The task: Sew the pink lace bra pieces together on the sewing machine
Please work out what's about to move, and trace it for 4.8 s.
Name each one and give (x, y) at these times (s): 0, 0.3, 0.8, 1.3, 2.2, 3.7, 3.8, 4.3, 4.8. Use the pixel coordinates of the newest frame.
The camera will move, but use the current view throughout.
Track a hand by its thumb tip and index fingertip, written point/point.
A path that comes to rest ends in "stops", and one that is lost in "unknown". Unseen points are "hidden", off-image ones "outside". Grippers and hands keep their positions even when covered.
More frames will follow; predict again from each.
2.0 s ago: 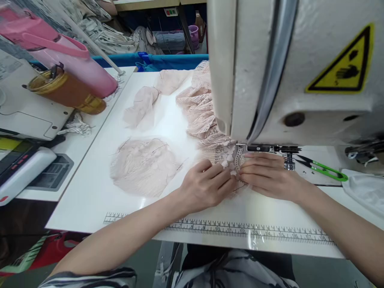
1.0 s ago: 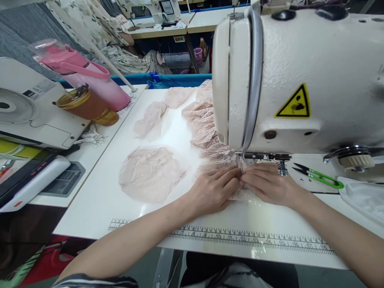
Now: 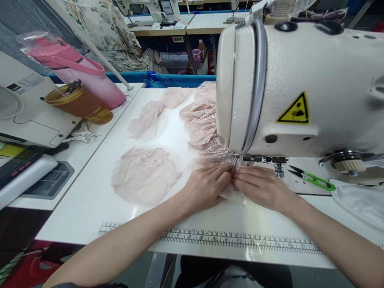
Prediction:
gathered pink lace bra piece: (218, 158) (216, 156) (216, 154) (216, 152) (218, 154) (215, 150) stops
left hand: (225, 182)/(230, 180) (224, 181)/(227, 177) (222, 177)/(228, 176) (226, 180)/(234, 167) (233, 179)/(236, 177) (225, 176)/(235, 165) (226, 176)/(235, 164) (232, 177)/(239, 166) (232, 174)/(238, 164)
right hand: (242, 183)/(233, 186) (241, 180)/(232, 182) (240, 178)/(232, 181) (245, 173)/(237, 174) (248, 168)/(241, 169) unknown

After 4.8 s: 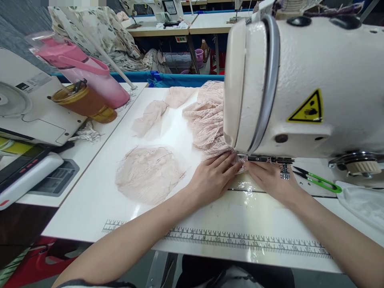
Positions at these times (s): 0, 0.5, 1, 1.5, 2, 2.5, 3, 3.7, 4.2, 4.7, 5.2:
left hand: (235, 174)/(242, 164) (231, 176)/(237, 172) (230, 175)/(235, 172) (233, 179)/(242, 166) (234, 178)/(241, 165) (235, 175)/(241, 164) (234, 175)/(240, 165) (233, 176)/(243, 166) (229, 174)/(237, 166) stops
right hand: (251, 166)/(246, 167) (251, 169)/(243, 170) (244, 172)/(240, 172) (245, 176)/(238, 179) (242, 177)/(236, 180) (245, 175)/(238, 178) (256, 170)/(247, 173) (248, 172)/(246, 171) (241, 180)/(238, 173) (244, 177)/(242, 169) (243, 177)/(241, 169)

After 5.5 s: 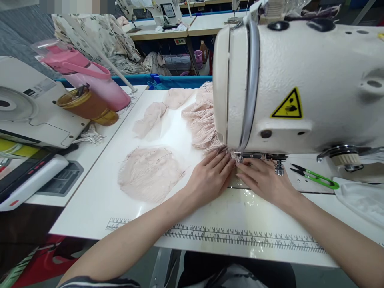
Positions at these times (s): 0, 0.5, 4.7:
gathered pink lace bra piece: (212, 142) (213, 143) (224, 152)
right hand: (241, 174)/(239, 165) (242, 170)/(240, 158) (244, 157)/(243, 152)

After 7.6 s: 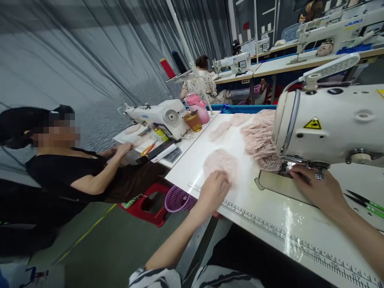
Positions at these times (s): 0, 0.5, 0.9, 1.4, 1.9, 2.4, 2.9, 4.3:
round pink lace bra piece: (220, 166) (265, 207) (257, 200) (254, 193) (251, 188) (254, 187) (253, 185) (253, 182)
left hand: (231, 184)/(231, 183) (286, 218)/(298, 204) (273, 179)/(277, 170) (275, 166)/(271, 170) (272, 160)/(276, 162) (280, 181)/(286, 172) (278, 175)/(286, 168) (279, 174)/(286, 168)
right hand: (295, 173)/(291, 172) (299, 170)/(289, 167) (295, 173)/(288, 171) (286, 180)/(281, 173) (289, 177)/(284, 180) (291, 176)/(287, 178) (290, 175)/(284, 174) (292, 174)/(289, 173)

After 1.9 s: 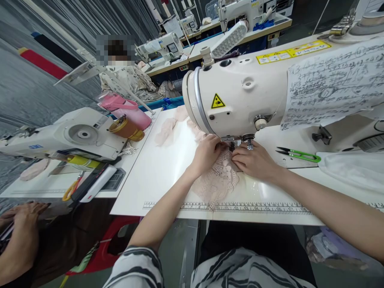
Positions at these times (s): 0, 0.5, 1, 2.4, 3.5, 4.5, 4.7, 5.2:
round pink lace bra piece: (217, 178) (219, 175) (218, 174) (217, 171) (223, 158) (220, 159) stops
left hand: (220, 147)/(224, 147) (229, 164)/(233, 154) (227, 159)/(232, 150) (227, 158)/(233, 150) (210, 168)/(208, 162) (224, 163)/(232, 154) (224, 165)/(232, 155) (218, 163)/(231, 154)
right hand: (236, 158)/(234, 161) (236, 156)/(235, 159) (237, 156)/(233, 156) (237, 154)/(235, 154) (235, 162)/(235, 162) (233, 159)/(231, 164) (234, 160)/(231, 164) (234, 163)/(228, 167)

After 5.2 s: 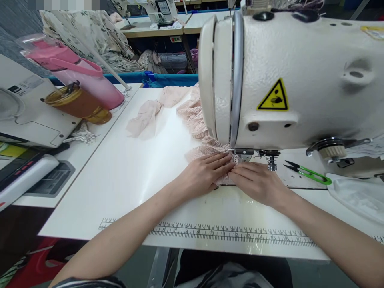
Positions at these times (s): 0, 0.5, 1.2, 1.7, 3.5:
round pink lace bra piece: (213, 158) (214, 157) (212, 156) (211, 156) (226, 156)
left hand: (218, 173)/(234, 164) (214, 172)/(233, 162) (223, 171)/(233, 158) (224, 173)/(232, 158) (234, 180)/(237, 168)
right hand: (238, 176)/(229, 179) (236, 176)/(228, 178) (237, 170)/(231, 173) (244, 164)/(238, 167) (245, 183)/(239, 181)

